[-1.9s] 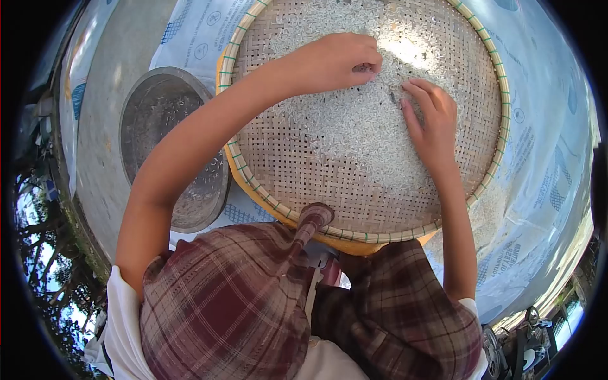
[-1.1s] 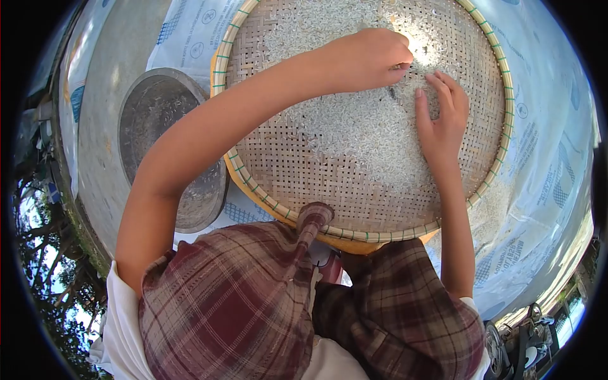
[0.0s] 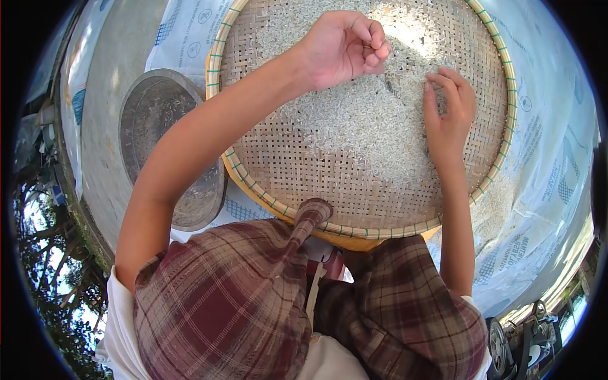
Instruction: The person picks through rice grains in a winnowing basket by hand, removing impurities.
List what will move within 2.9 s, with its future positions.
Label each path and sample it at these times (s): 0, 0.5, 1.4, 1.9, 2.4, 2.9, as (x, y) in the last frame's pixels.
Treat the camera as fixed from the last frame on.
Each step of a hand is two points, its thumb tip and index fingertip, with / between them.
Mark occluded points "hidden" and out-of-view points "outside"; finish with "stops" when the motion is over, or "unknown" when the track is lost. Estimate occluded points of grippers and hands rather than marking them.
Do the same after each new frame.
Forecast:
thin pale straw bit: hidden hidden hidden (407, 80) (354, 87) hidden
left hand: (369, 34)/(379, 41) (395, 30)/(384, 51) (414, 87)/(407, 82) (398, 63)/(401, 74) (349, 55)/(371, 69) (164, 95)/(190, 100)
right hand: (430, 89)/(431, 78) (421, 90)/(430, 81) (426, 92)/(431, 88) (418, 89)/(421, 82) (371, 102)/(374, 69) (416, 124)/(430, 100)

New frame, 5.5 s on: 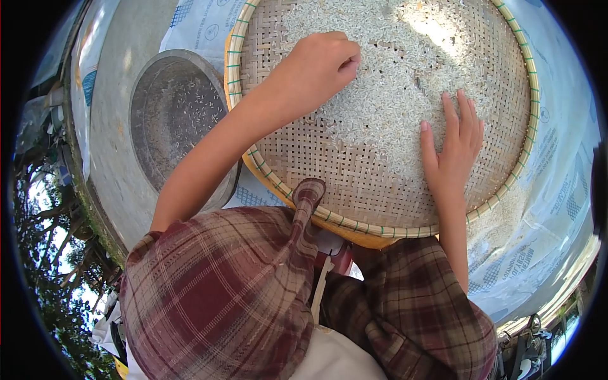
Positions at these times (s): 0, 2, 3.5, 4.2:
thin pale straw bit: hidden hidden (242, 112) (172, 106)
left hand: (356, 66)/(354, 61) (331, 72)/(332, 76) (202, 78)/(263, 82) (157, 85)/(197, 69)

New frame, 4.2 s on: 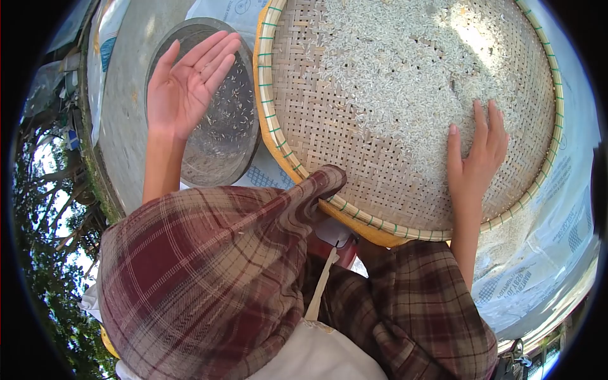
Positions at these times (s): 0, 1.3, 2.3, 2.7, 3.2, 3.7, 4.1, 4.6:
left hand: (183, 46)/(229, 36) (406, 120)/(410, 113) (414, 116)/(416, 114) (404, 85)/(415, 79) (407, 124)/(415, 116) (406, 121)/(416, 115) (411, 120)/(416, 113) (407, 124)/(413, 118)
right hand: (456, 127)/(478, 102) (459, 135)/(464, 124) (456, 134)/(476, 120) (428, 141)/(433, 130) (426, 130)/(429, 123) (429, 133)/(438, 124) (420, 141)/(422, 125) (431, 136)/(435, 128)

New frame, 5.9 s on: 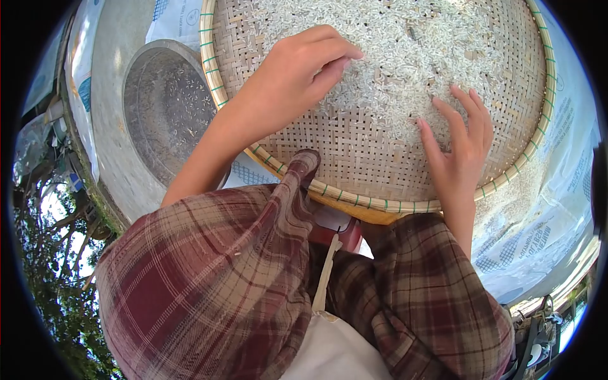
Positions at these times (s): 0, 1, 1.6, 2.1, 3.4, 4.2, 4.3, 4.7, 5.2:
left hand: (345, 64)/(361, 53) (386, 64)/(405, 60) (427, 109)/(428, 102) (411, 55)/(419, 61) (162, 97)/(163, 92) (420, 124)/(427, 119) (420, 122)/(426, 116) (415, 102)/(421, 95) (399, 104)/(404, 98)
right hand: (427, 123)/(438, 103) (451, 120)/(453, 111) (445, 123)/(447, 115) (443, 121)/(447, 115) (464, 125)/(475, 111) (439, 135)/(441, 127) (437, 136)/(440, 130) (437, 136)/(440, 133) (452, 136)/(456, 133)

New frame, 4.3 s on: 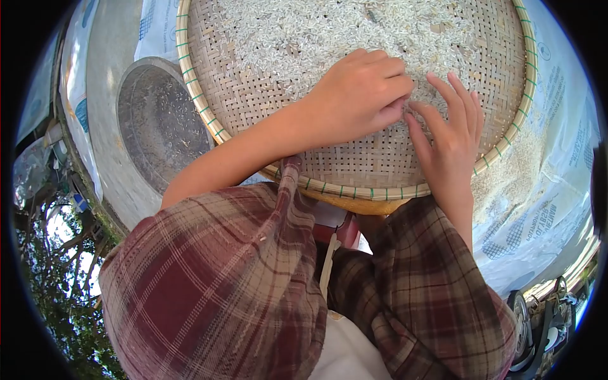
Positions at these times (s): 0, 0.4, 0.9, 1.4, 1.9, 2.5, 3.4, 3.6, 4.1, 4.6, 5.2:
left hand: (395, 103)/(399, 96) (384, 83)/(389, 75) (369, 88)/(374, 81) (369, 88)/(373, 80) (382, 94)/(387, 86) (380, 72)/(409, 75) (349, 61)/(360, 49) (344, 71)/(351, 60) (337, 74)/(338, 63) (337, 79)/(346, 70) (347, 56)/(358, 61)
right hand: (415, 116)/(417, 108) (415, 115)/(418, 112) (429, 113)/(433, 109) (425, 107)/(429, 104) (421, 108)/(425, 101) (427, 98)/(432, 90) (411, 88)/(406, 78) (411, 89)/(406, 79) (418, 87)/(420, 81) (414, 92)/(415, 85) (382, 87)/(376, 80)

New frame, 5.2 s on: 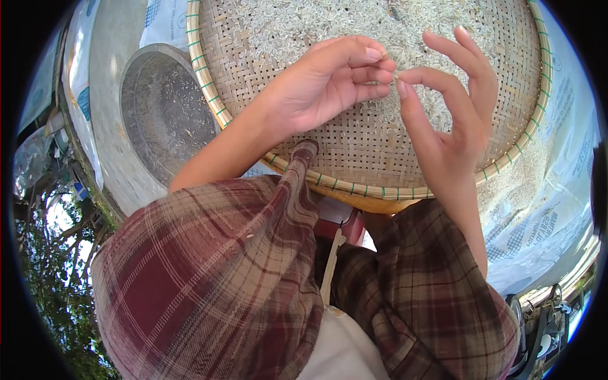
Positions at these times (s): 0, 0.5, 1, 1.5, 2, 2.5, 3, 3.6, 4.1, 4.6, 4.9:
small rice husk: (396, 77) (355, 81) hidden hidden hidden hidden hidden hidden hidden hidden hidden
left hand: (372, 52)/(383, 58) (362, 44)/(372, 54) (150, 112)/(160, 93) (235, 51)/(227, 33) (376, 111)/(393, 104) (382, 108)/(387, 101) (380, 95)/(387, 93) (366, 86)/(355, 113) (380, 130)/(381, 125) (378, 126)/(381, 124) (388, 80)/(399, 91)
right hand: (406, 87)/(402, 79) (380, 96)/(372, 69) (449, 100)/(456, 82) (424, 118)/(423, 115) (420, 119)/(420, 119) (419, 118)/(420, 115) (415, 116)/(417, 113) (427, 110)/(428, 107) (439, 105)/(441, 99) unknown

